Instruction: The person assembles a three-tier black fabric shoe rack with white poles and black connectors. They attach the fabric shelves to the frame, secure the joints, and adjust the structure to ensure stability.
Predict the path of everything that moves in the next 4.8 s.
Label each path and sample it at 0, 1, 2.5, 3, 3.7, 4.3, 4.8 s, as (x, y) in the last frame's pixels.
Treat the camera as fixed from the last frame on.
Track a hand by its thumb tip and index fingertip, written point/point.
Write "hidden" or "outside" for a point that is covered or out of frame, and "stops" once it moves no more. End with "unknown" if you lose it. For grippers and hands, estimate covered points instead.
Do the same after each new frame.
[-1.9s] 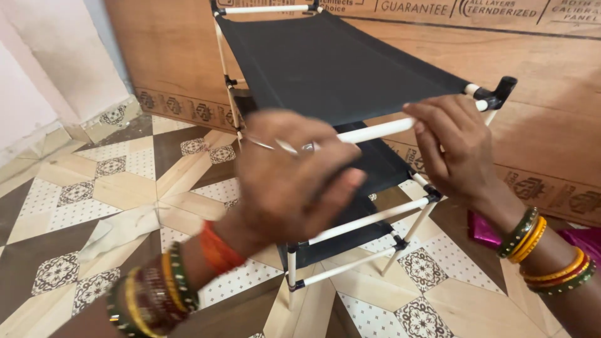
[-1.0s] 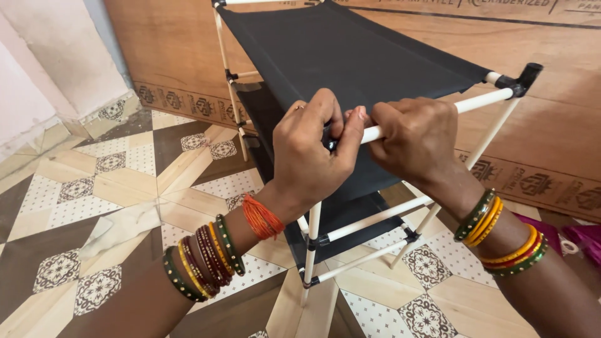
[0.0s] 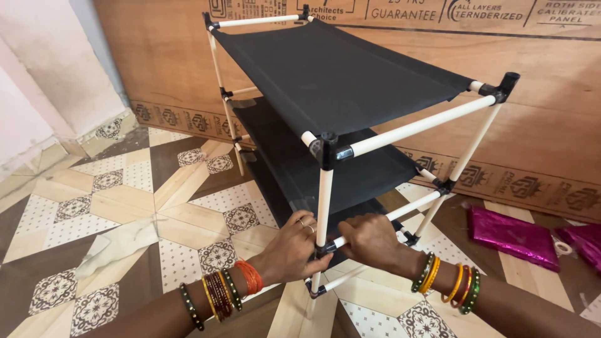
three-tier black fabric shoe rack: (324, 155) (347, 146) (330, 136) (333, 132) (341, 137) (348, 142) (346, 141)
left hand: (330, 257)/(324, 242) (344, 214)/(353, 184) (416, 226)/(419, 214) (226, 151)/(189, 139) (216, 147)/(223, 168) (218, 152)/(222, 169) (234, 216)/(230, 211)
right hand: (348, 241)/(348, 236) (415, 254)/(410, 221) (479, 186)/(493, 178) (380, 212)/(390, 194) (258, 180)/(258, 165) (246, 180)/(266, 171) (256, 241)/(246, 220)

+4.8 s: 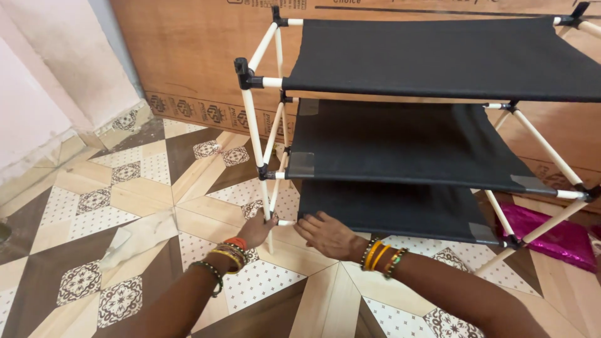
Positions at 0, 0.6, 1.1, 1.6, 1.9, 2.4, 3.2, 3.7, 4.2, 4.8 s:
three-tier black fabric shoe rack: (399, 141) (403, 140) (406, 139) (397, 141) (393, 139) (394, 139) (381, 138) (374, 135) (371, 137) (367, 137)
left hand: (277, 218)/(270, 212) (277, 217)/(273, 216) (277, 216)/(272, 217) (273, 210)/(262, 220) (312, 236)/(305, 240) (360, 227)/(358, 224) (445, 256)/(451, 244) (472, 251)/(468, 244) (469, 248)/(466, 241) (475, 259)/(462, 245)
right hand: (307, 246)/(296, 223) (279, 227)/(290, 222) (278, 229)/(291, 222) (359, 258)/(343, 223) (458, 275)/(444, 262) (515, 249)/(525, 250) (498, 267)/(491, 230) (480, 257)/(479, 245) (480, 258)/(479, 247) (493, 265)/(473, 240)

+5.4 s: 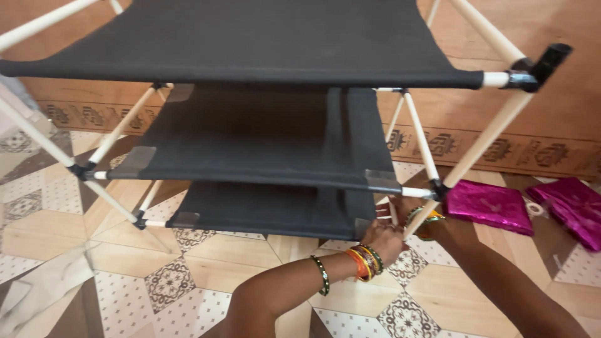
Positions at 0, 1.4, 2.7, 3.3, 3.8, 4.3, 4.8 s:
three-tier black fabric shoe rack: (268, 131) (267, 133) (285, 134) (288, 133) (289, 133) (287, 135) (297, 140)
left hand: (407, 245)/(399, 235) (230, 232)/(229, 213) (98, 165)/(79, 166) (124, 171)/(125, 172) (119, 172)/(118, 182) (109, 170)/(117, 186) (122, 171)/(113, 186)
right hand: (397, 201)/(395, 202) (347, 255)/(337, 245) (201, 197)/(197, 179) (189, 197)/(213, 179) (184, 197)/(204, 178) (133, 205)/(129, 186) (118, 203)/(127, 186)

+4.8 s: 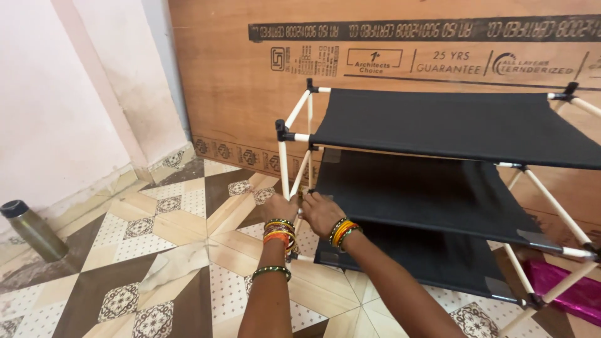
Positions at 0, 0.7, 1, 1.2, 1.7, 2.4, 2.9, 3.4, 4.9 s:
three-tier black fabric shoe rack: (418, 192) (419, 189) (416, 190) (417, 192) (419, 190) (416, 193) (415, 184) (423, 176) (409, 224)
left hand: (297, 195)/(285, 205) (298, 192)/(287, 203) (297, 193)/(285, 202) (300, 193)/(285, 202) (309, 206)/(298, 213) (306, 257)/(300, 255) (306, 230)/(300, 250) (297, 212)/(288, 231) (308, 205)/(296, 221)
right hand: (300, 217)/(305, 206) (310, 220)/(304, 198) (318, 218)/(302, 196) (317, 218)/(304, 199) (313, 222)/(310, 207) (497, 310)/(490, 276) (551, 297)/(546, 294) (565, 287)/(558, 275) (551, 288)/(555, 285)

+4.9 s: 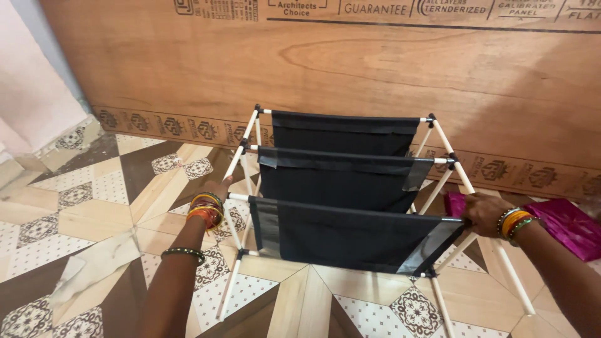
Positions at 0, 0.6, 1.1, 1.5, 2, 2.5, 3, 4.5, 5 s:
three-tier black fabric shoe rack: (340, 183) (342, 190) (341, 185) (344, 188) (341, 181) (344, 182) (358, 171) (394, 171) (400, 175)
left hand: (230, 176)/(220, 195) (237, 188)/(225, 180) (223, 196)/(218, 194) (243, 180)/(234, 198) (247, 174)/(247, 190) (243, 171)/(249, 186) (251, 205)/(247, 202) (276, 191)/(268, 213) (266, 204)/(265, 216)
right hand: (467, 226)/(471, 222) (472, 228)/(476, 192) (394, 215)/(376, 190) (260, 220)/(256, 204) (240, 209)/(260, 203) (241, 208)/(257, 199) (262, 141)/(275, 140) (266, 225)/(279, 211) (268, 233)/(283, 223)

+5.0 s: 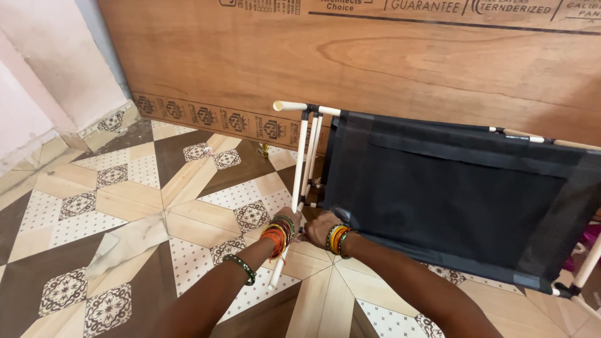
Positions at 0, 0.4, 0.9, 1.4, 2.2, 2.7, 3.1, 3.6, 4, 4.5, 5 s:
three-tier black fabric shoe rack: (446, 192) (444, 191) (403, 192) (393, 190) (350, 184) (360, 188) (363, 189) (351, 185) (355, 178) (352, 180) (344, 175)
left hand: (299, 210)/(296, 222) (295, 211)/(292, 223) (270, 216)/(269, 221) (265, 213)/(255, 215) (272, 216)/(266, 217) (353, 232)/(335, 241) (437, 244)/(433, 240) (454, 227)/(449, 220) (448, 199)/(441, 197) (461, 201)/(465, 185) (487, 174)/(464, 167)
right hand: (299, 239)/(315, 230) (298, 238)/(307, 228) (353, 185)/(357, 159) (401, 190)/(423, 179) (363, 222)/(368, 209) (501, 199)/(499, 192) (482, 249)/(484, 246) (462, 238)/(452, 232) (463, 211)/(455, 214) (463, 200)/(456, 202) (424, 206)/(433, 202)

